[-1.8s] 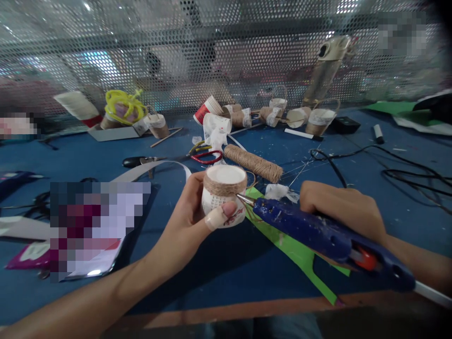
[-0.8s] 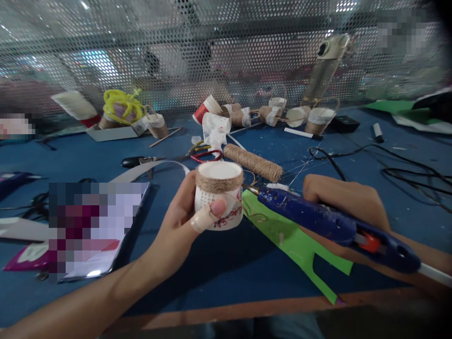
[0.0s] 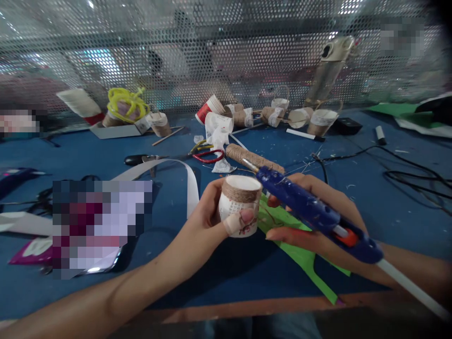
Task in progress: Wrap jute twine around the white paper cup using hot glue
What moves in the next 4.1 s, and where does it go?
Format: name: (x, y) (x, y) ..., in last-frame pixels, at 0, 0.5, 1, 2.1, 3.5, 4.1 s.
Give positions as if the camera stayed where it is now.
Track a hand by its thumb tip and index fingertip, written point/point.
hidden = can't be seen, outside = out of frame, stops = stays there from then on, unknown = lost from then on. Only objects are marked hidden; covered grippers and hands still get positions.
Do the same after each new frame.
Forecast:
white paper cup with twine band: (240, 205) (242, 206) (243, 208) (247, 212) (238, 204) (230, 202)
blue hot glue gun: (312, 211) (321, 204) (314, 194) (308, 193) (317, 197) (341, 227)
left hand: (256, 208)/(245, 186) (257, 209)/(246, 186) (255, 213)/(248, 188) (251, 204)/(256, 190) (249, 208)/(245, 185) (231, 201)/(227, 166)
right hand: (261, 234)/(281, 204) (273, 212)/(285, 205) (271, 207)/(279, 199) (270, 202)/(282, 203) (271, 211)/(286, 206) (296, 223)/(317, 226)

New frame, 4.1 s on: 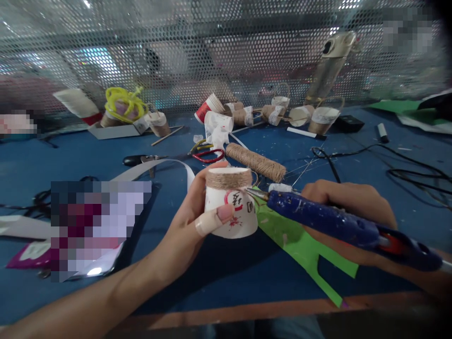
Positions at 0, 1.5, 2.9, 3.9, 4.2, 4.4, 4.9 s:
blue hot glue gun: (346, 228) (344, 229) (347, 232) (352, 206) (327, 203) (311, 201) (325, 187)
left hand: (233, 202)/(228, 166) (229, 207)/(222, 163) (226, 209)/(223, 161) (232, 205)/(229, 166) (249, 206)/(234, 172) (255, 205)/(236, 173) (258, 209)/(238, 175)
right hand: (299, 224)/(321, 227) (306, 218)/(325, 225) (307, 221)/(327, 231) (307, 203)/(327, 214) (272, 226)/(280, 201) (264, 228)/(273, 200) (272, 208)/(291, 201)

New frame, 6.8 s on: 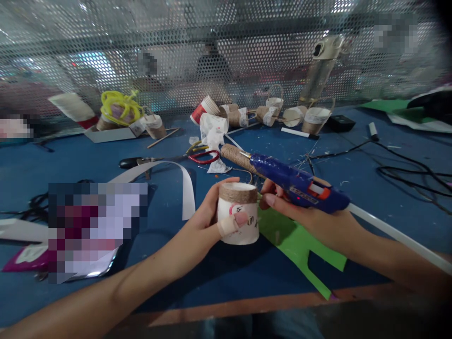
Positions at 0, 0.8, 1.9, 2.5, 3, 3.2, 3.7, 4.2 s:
white paper cup with twine band: (238, 213) (236, 211) (224, 212) (217, 206) (217, 202) stops
blue hot glue gun: (297, 183) (312, 177) (322, 191) (331, 214) (332, 221) (328, 220) stops
left hand: (249, 211)/(241, 182) (240, 202)/(243, 186) (226, 195)/(240, 188) (212, 188)/(235, 173) (211, 198)/(221, 171) (211, 200)/(219, 173) (210, 198)/(218, 171) (209, 197)/(222, 174)
right hand: (260, 202)/(270, 195) (267, 189)/(284, 199) (274, 201)/(293, 201) (288, 217)/(312, 220) (287, 216)/(313, 221) (290, 215)/(317, 222) (287, 214)/(314, 220) (293, 211)/(315, 220)

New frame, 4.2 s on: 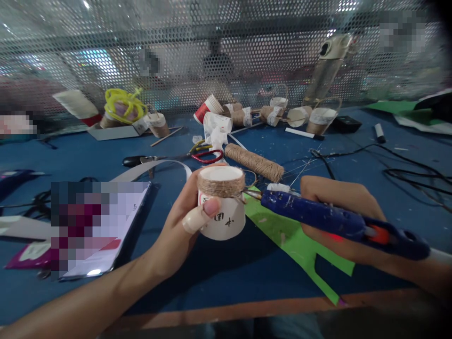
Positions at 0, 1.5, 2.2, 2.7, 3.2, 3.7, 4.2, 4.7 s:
white paper cup with twine band: (221, 202) (224, 202) (223, 202) (228, 202) (232, 203) (238, 202) (237, 202) (241, 208)
blue hot glue gun: (336, 220) (343, 227) (342, 226) (343, 234) (357, 222) (317, 193) (334, 192) (318, 179)
left hand: (216, 197)/(228, 173) (206, 190)/(227, 166) (206, 191)/(225, 166) (216, 196)/(228, 171) (227, 198)/(228, 171) (241, 201)/(234, 175) (240, 201)/(233, 169) (243, 205)/(238, 180)
right hand: (300, 213)/(324, 222) (295, 220)/(327, 226) (297, 222)/(328, 228) (299, 219)/(323, 230) (295, 211)/(309, 218) (264, 229)/(267, 188) (274, 208)/(292, 206) (273, 201)/(290, 207)

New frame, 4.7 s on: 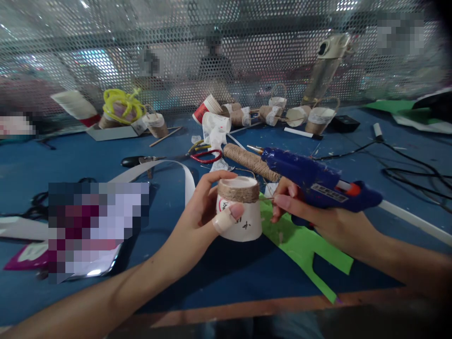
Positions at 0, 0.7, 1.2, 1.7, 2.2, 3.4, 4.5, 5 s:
white paper cup with twine band: (239, 208) (243, 213) (245, 219) (244, 219) (247, 219) (237, 222) (225, 199) (223, 202)
blue hot glue gun: (315, 179) (309, 179) (303, 181) (303, 185) (306, 187) (299, 172) (331, 180) (342, 216)
left hand: (240, 205)/(236, 180) (244, 211)/(240, 185) (244, 213)/(241, 193) (250, 217)/(239, 196) (250, 222)/(242, 196) (237, 214)/(243, 184) (230, 193)/(232, 172) (224, 196)/(235, 173)
right hand: (271, 201)/(287, 206) (269, 201)/(278, 202) (265, 200)/(280, 202) (265, 201)/(278, 207) (262, 211)/(281, 206) (268, 182)/(282, 182) (283, 190)/(296, 198) (292, 216)/(315, 217)

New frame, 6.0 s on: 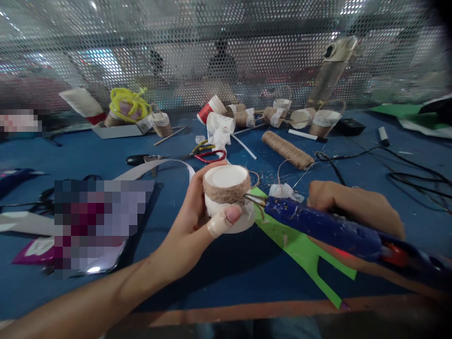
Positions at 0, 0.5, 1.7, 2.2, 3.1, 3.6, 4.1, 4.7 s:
white paper cup with twine band: (228, 199) (223, 202) (229, 205) (241, 204) (248, 211) (250, 213) (248, 209) (248, 210)
blue hot glue gun: (347, 236) (345, 229) (360, 211) (326, 209) (315, 185) (313, 186) (307, 184) (309, 185)
left hand: (236, 208)/(228, 168) (223, 208)/(224, 165) (230, 208)/(233, 169) (263, 215)/(243, 176) (257, 218)/(253, 184) (259, 219)/(256, 186) (265, 215)/(250, 176) (255, 209)/(246, 179)
right hand: (309, 222)/(326, 226) (306, 216)/(326, 223) (305, 206)/(326, 213) (271, 234)/(284, 209) (270, 207)/(281, 203) (269, 214)/(288, 199) (271, 204)/(284, 196) (273, 203)/(285, 198)

